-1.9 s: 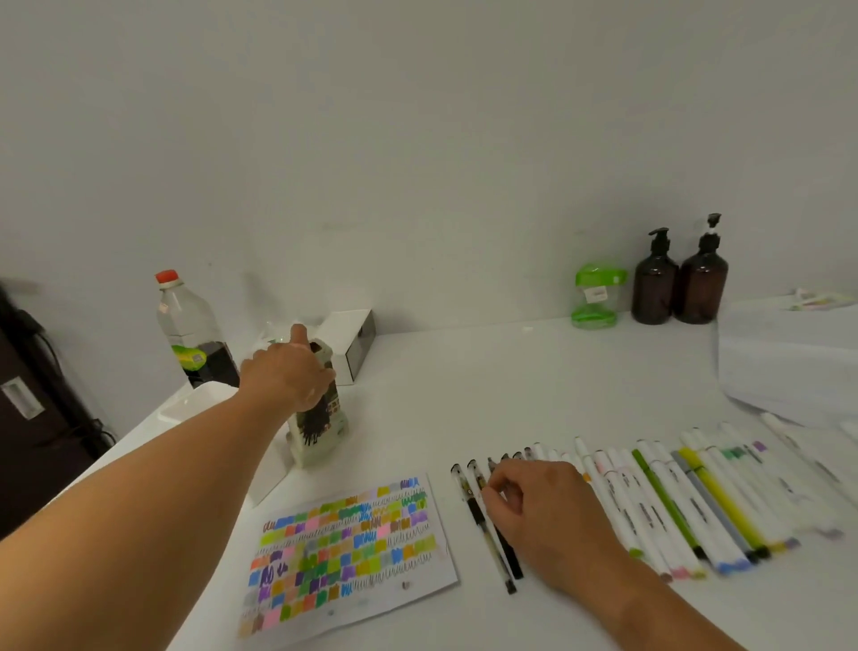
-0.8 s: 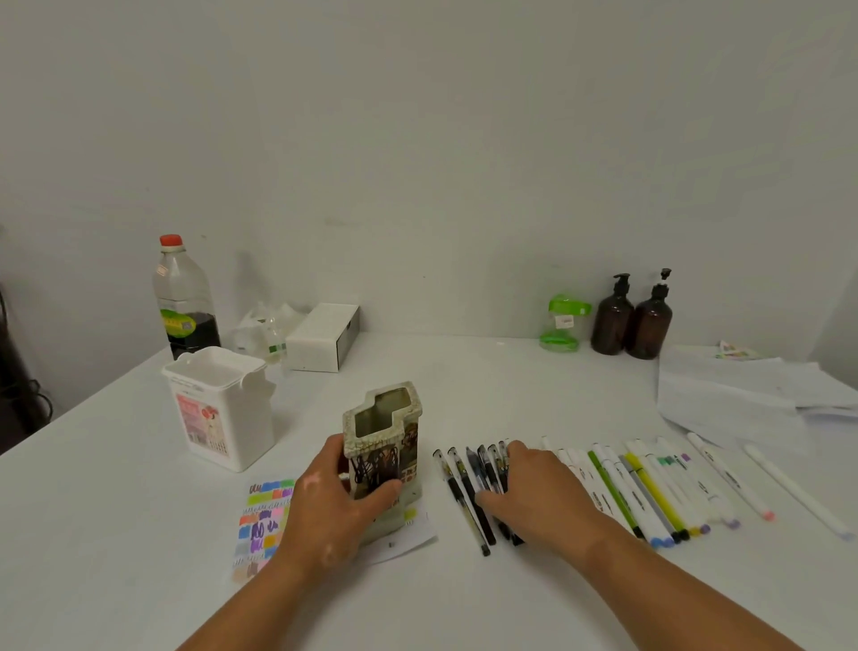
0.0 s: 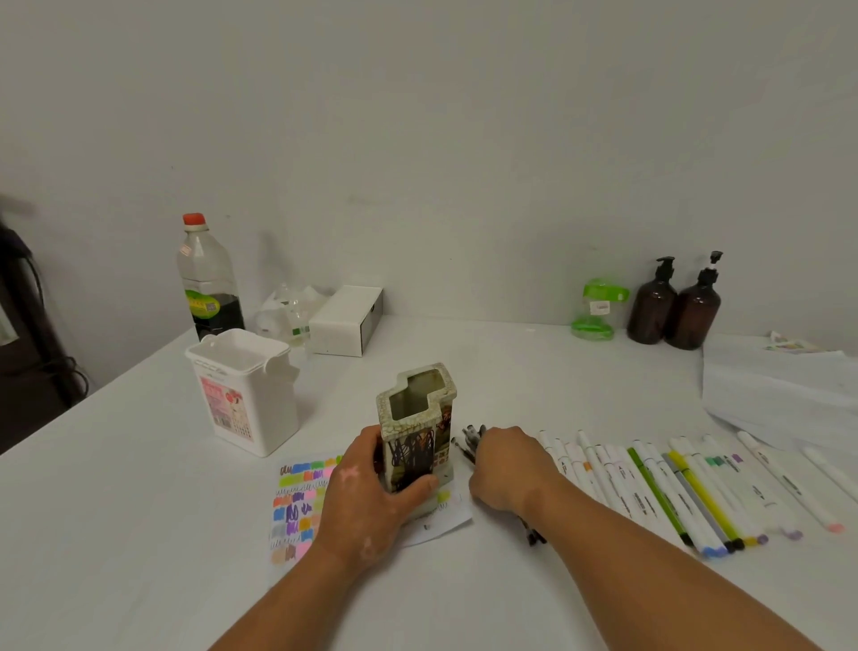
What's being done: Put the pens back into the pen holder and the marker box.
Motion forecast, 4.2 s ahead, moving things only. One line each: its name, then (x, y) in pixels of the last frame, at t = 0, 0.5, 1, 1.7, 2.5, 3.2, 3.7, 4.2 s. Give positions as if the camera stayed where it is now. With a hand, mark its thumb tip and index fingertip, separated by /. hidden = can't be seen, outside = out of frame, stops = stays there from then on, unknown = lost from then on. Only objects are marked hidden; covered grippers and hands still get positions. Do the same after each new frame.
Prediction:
patterned stone-look pen holder: (417, 436) (423, 441) (422, 448) (430, 454) (397, 356) stops
bunch of black pens: (501, 486) (548, 330) (440, 336) (427, 394) (392, 316) stops
white plastic marker box: (247, 389) (247, 389) (247, 389) (247, 389) (247, 389) (247, 389) (257, 381) (453, 441)
left hand: (438, 479)/(401, 426) (448, 482)/(406, 438) (450, 484)/(410, 442) (451, 464)/(413, 419) (413, 358)/(374, 348) (254, 441)/(194, 431) (295, 391)/(225, 366) (485, 479)/(438, 401)
right hand: (488, 473)/(491, 473) (517, 309)/(525, 297) (414, 340)/(419, 334) (504, 436)/(515, 417) (510, 451)/(514, 445) (461, 510)/(470, 514) (466, 508)/(473, 509) (558, 464)/(556, 460)

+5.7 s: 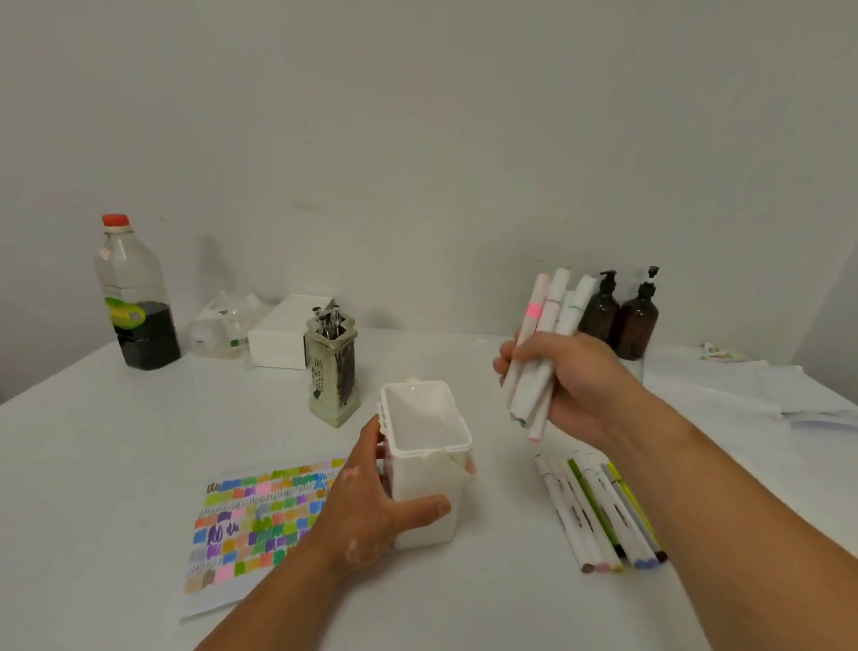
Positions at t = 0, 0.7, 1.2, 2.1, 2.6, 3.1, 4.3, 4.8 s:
white plastic marker box: (425, 463) (422, 476) (487, 455) (494, 440) (507, 453) (481, 461) (499, 448) (518, 429)
bunch of white markers with pink, teal and brown tips: (547, 352) (414, 431) (488, 421) (508, 469) (517, 492) (499, 492) (498, 494) (532, 467)
bunch of white markers with one green marker: (583, 511) (583, 511) (583, 511) (585, 494) (634, 408) (553, 389) (557, 472) (547, 449)
left hand: (449, 509)/(398, 411) (456, 505)/(402, 415) (512, 497)/(466, 408) (517, 498)/(471, 417) (527, 483)/(486, 395) (538, 476)/(501, 397) (526, 509)/(482, 397) (538, 495)/(499, 386)
right hand: (507, 357)/(508, 341) (396, 404)/(390, 365) (578, 471)/(594, 457) (561, 490)/(567, 482) (584, 415)/(587, 401) (479, 400)/(488, 377) (532, 476)/(522, 457) (622, 464)/(633, 459)

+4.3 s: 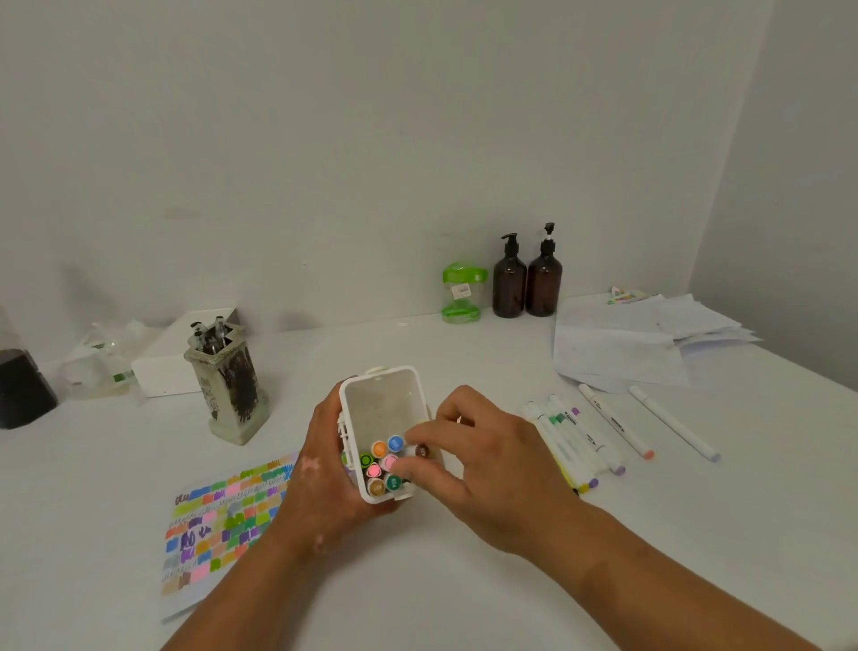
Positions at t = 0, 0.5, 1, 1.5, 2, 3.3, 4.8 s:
white plastic marker box: (385, 434) (406, 410) (399, 414) (401, 421) (403, 444) (447, 413) (461, 423)
bunch of white markers with pink, teal and brown tips: (385, 481) (420, 445) (412, 452) (415, 461) (422, 470) (458, 454) (473, 467)
bunch of white markers with one green marker: (390, 454) (435, 430) (391, 423) (308, 427) (322, 424) (504, 408) (448, 380)
bunch of yellow, grey and white markers: (560, 450) (560, 450) (511, 450) (502, 447) (363, 328) (475, 408) (465, 411)
bunch of white markers with purple and green bands: (594, 430) (594, 430) (594, 430) (594, 430) (594, 430) (594, 430) (653, 426)
left hand: (419, 488)/(365, 384) (434, 470)/(384, 370) (423, 471)/(381, 379) (427, 471)/(380, 372) (437, 483)/(390, 378) (471, 479)/(432, 374) (485, 478)/(439, 372)
right hand: (396, 458)/(402, 439) (516, 421)/(528, 414) (500, 460)/(523, 452) (503, 457)/(509, 451) (359, 365)/(356, 348) (602, 407)/(622, 397) (643, 440)/(657, 427)

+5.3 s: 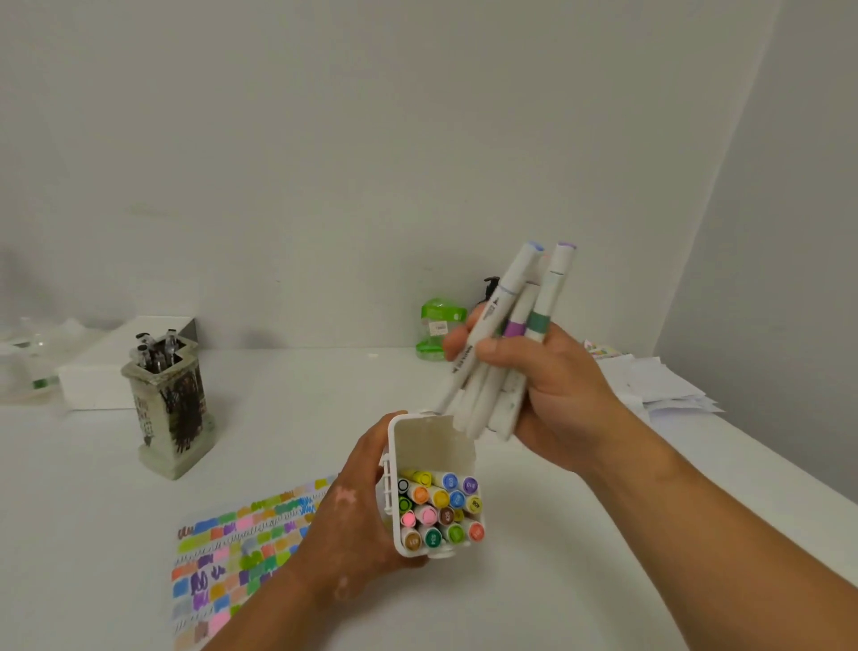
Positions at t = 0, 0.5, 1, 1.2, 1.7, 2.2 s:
white plastic marker box: (434, 483) (423, 483) (420, 476) (419, 458) (306, 370) (286, 406)
bunch of white markers with pink, teal and brown tips: (442, 536) (436, 518) (430, 522) (427, 498) (312, 348) (286, 369)
bunch of white markers with one green marker: (428, 506) (420, 490) (413, 495) (411, 472) (307, 336) (283, 357)
bunch of yellow, grey and white markers: (440, 486) (435, 472) (428, 473) (427, 456) (309, 329) (286, 349)
bunch of white markers with purple and green bands: (509, 342) (410, 412) (433, 447) (433, 431) (313, 321) (291, 341)
left hand: (452, 556)/(416, 425) (450, 545)/(402, 408) (443, 544)/(402, 429) (438, 533)/(402, 419) (330, 397)/(305, 344) (303, 418)/(293, 381)
right hand: (474, 351)/(471, 323) (405, 408)/(381, 369) (429, 393)/(433, 399) (501, 429)/(508, 454) (426, 473)/(432, 483) (435, 505)/(440, 513)

